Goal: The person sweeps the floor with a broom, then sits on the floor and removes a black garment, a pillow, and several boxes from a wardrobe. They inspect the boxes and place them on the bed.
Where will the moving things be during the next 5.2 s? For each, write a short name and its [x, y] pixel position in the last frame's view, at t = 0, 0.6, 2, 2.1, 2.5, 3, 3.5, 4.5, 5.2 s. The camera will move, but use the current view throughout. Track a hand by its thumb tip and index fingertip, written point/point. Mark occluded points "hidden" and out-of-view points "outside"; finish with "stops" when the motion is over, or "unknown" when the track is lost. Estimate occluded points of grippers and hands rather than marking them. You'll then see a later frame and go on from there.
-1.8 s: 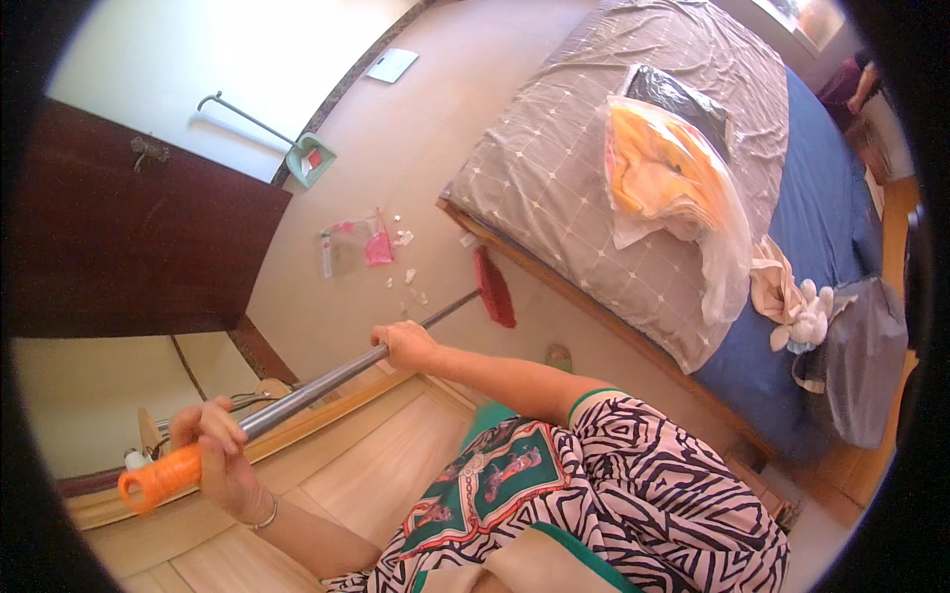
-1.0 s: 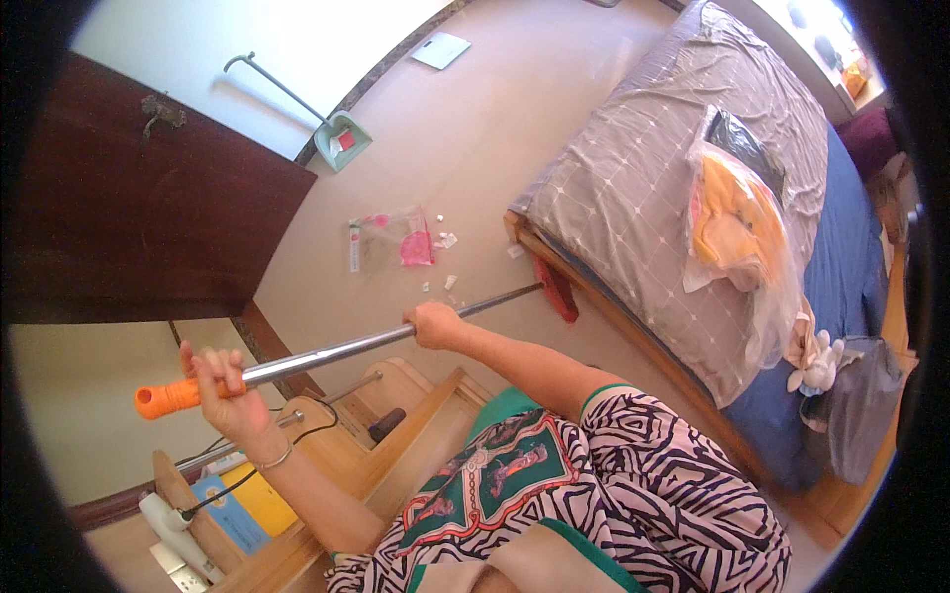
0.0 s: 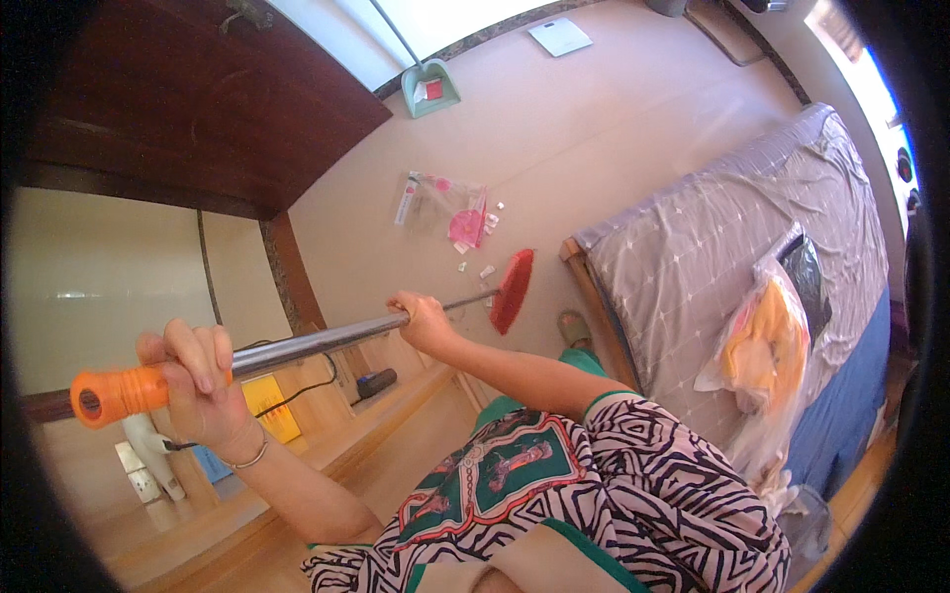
red broom with metal handle and orange grip: [341, 337] [349, 454] [298, 387] [303, 394] [312, 378] [322, 305] [339, 258] [322, 322] [321, 256]
clear and pink plastic wrapper: [445, 208] [445, 208] [445, 208] [445, 208] [360, 208] [377, 262] stops
right hand: [401, 312]/[394, 305] [397, 408]/[380, 397] [345, 359]/[337, 354] [339, 360]/[330, 354] [347, 342]/[342, 332] [367, 271]/[358, 271] [376, 208]/[367, 209] [336, 266]/[332, 265] [396, 222]/[388, 217]

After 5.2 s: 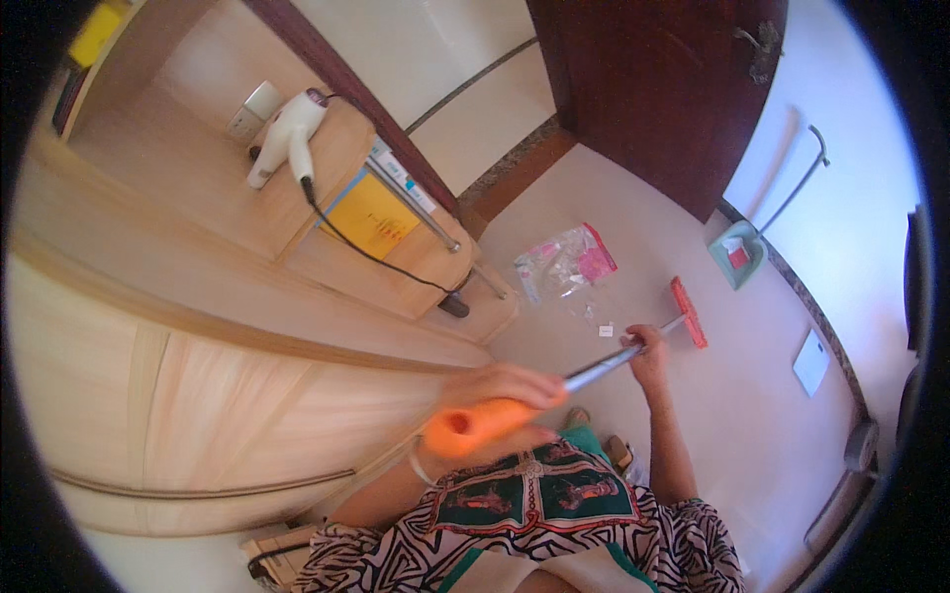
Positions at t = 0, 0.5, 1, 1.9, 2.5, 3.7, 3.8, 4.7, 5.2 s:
red broom with metal handle and orange grip: [601, 366] [749, 403] [660, 389] stops
light wood sliding wardrobe door: [223, 415] [223, 415] [223, 415] [223, 415] [164, 412] [171, 425] [161, 451] [160, 470] [195, 475]
left hand: [554, 441]/[561, 398] [534, 461]/[549, 433] [534, 454]/[542, 429] [340, 452]/[331, 433] [122, 429]/[110, 440] [119, 437]/[103, 448] [125, 418]/[98, 433] [131, 427]/[113, 453] [128, 438]/[114, 458]
right hand: [628, 340]/[631, 332] [764, 420]/[767, 414] [663, 481]/[655, 482] [407, 363]/[399, 345] [252, 337]/[231, 314] [247, 462]/[233, 459] [290, 475]/[278, 473] [521, 415]/[527, 411] [536, 423]/[542, 420]

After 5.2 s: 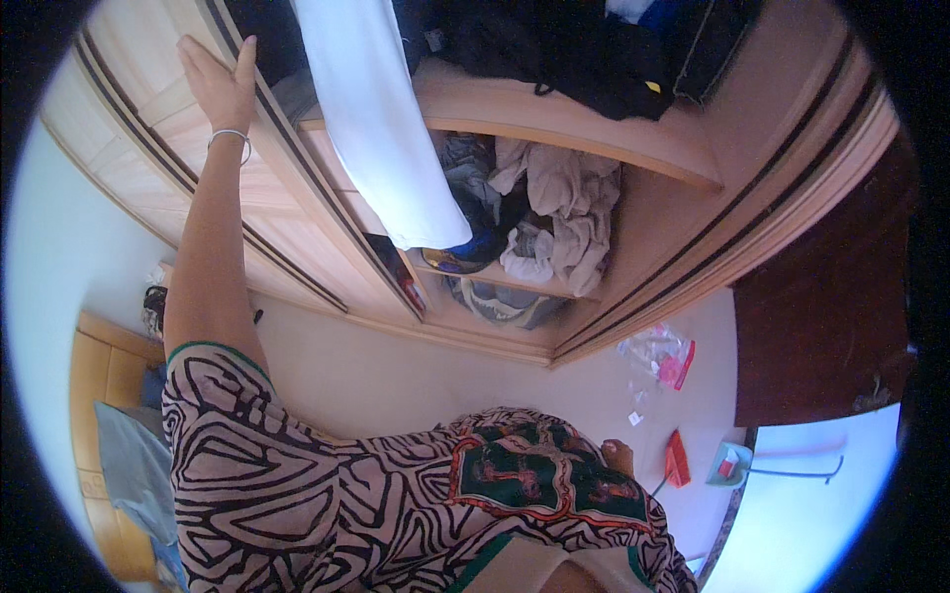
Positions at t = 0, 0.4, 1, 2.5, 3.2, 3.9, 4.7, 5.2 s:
light wood sliding wardrobe door: [245, 170] [273, 187] [251, 206] [237, 248] [180, 297] stops
left hand: [257, 37]/[193, 36] [264, 31]/[199, 31] [211, 58]/[159, 65] [199, 156]/[176, 125] [435, 497]/[431, 500] [320, 437]/[315, 430] [319, 402]/[309, 382] [332, 390]/[327, 372]
right hand: [605, 444]/[605, 445] [600, 472]/[600, 474] [604, 427]/[606, 429] [565, 415]/[569, 410] [537, 397]/[543, 393] [417, 429]/[440, 429] [405, 424]/[410, 423] [388, 395]/[394, 388]

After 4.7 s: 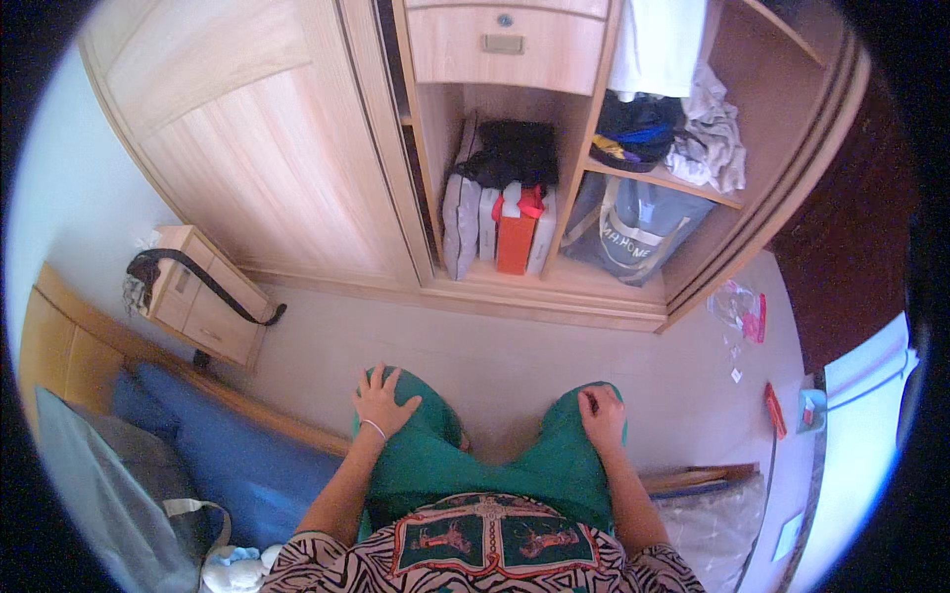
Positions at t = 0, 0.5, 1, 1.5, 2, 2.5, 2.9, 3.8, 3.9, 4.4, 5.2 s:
plain black fabric tote bag: [514, 148] [514, 148] [514, 148] [504, 145] [493, 151] [588, 175] [633, 245] [564, 380] [576, 372] [459, 363] [464, 334]
black Monster Bento lunch bag: [487, 172] [487, 172] [487, 172] [487, 172] [487, 172] [487, 172] [487, 172] [487, 172] [487, 172] [487, 172] [507, 166]
left hand: [415, 402]/[395, 373] [432, 381]/[423, 353] [464, 360]/[456, 345] [469, 353]/[462, 339] [468, 344]/[458, 329] [474, 261]/[466, 250] [485, 230]/[490, 226] [467, 364]/[465, 359] [476, 368]/[474, 361] [448, 380]/[444, 340] [451, 366]/[450, 348]
right hand: [581, 397]/[585, 396] [551, 359]/[556, 347] [515, 184]/[533, 158] [527, 187]/[532, 182] [554, 118]/[548, 116] [697, 150]/[677, 149] [765, 241]/[754, 242] [608, 413]/[617, 403] [624, 407]/[638, 393] [525, 380]/[511, 369] [520, 184]/[522, 172]

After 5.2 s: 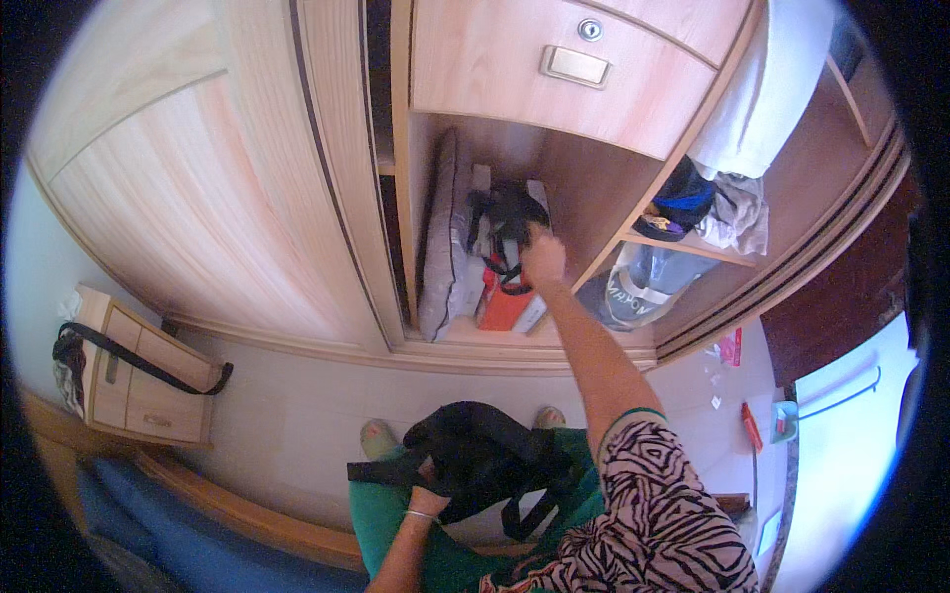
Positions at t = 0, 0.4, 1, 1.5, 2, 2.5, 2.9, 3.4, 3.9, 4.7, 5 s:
plain black fabric tote bag: [478, 457] [456, 425] [435, 396] [422, 381] [352, 386] [323, 399] [292, 379] [288, 375] [343, 373] [513, 320] [572, 347]
black Monster Bento lunch bag: [512, 219] [617, 257] [711, 398] [584, 535] [499, 525] [471, 524] [452, 548] [441, 557] [492, 548] [683, 453] [763, 468]
left hand: [457, 476]/[452, 455] [453, 457]/[437, 437] [437, 451]/[429, 425] [524, 549]/[510, 498] [453, 525]/[410, 493] [408, 532]/[383, 494] [378, 529]/[355, 478] [362, 527]/[345, 488] [422, 534]/[396, 498] [613, 455]/[599, 420] [641, 411]/[633, 379]
right hand: [526, 242]/[528, 224] [671, 285]/[658, 266] [761, 415]/[757, 376] [647, 466]/[630, 444] [510, 532]/[575, 466] [525, 497]/[519, 466] [501, 539]/[500, 505] [518, 562]/[499, 517] [532, 487]/[533, 460] [695, 452]/[695, 428] [765, 468]/[764, 452]

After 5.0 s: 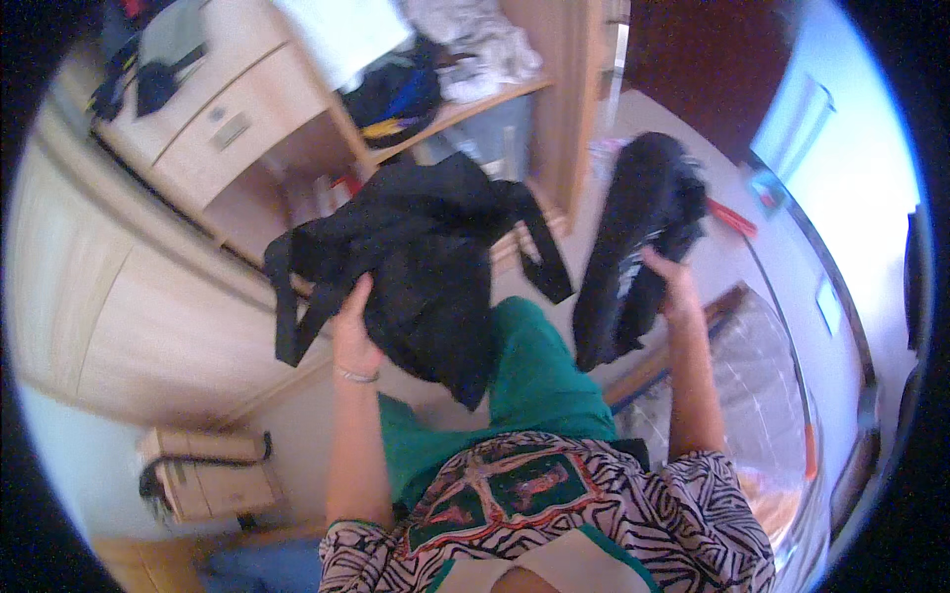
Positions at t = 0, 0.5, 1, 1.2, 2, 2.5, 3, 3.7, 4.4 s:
plain black fabric tote bag: [423, 259] [393, 245] [593, 156] [661, 182] [671, 227] [675, 256] stops
black Monster Bento lunch bag: [635, 249] [511, 318] [657, 210] [694, 240] [715, 314] [757, 376] stops
left hand: [363, 277]/[364, 259] [410, 275]/[442, 259] [412, 286]/[435, 272] [413, 297]/[434, 285] [483, 347]/[499, 335] [455, 343]/[469, 333] [433, 360]/[445, 350] [410, 370]/[417, 370] [419, 370]/[425, 370]
right hand: [644, 248]/[641, 233] [521, 330]/[511, 284] [676, 215]/[681, 207] [710, 242]/[716, 245] [698, 294]/[675, 289] [778, 363]/[804, 374] [578, 342]/[582, 319] [485, 366]/[487, 328] [486, 363]/[487, 326]

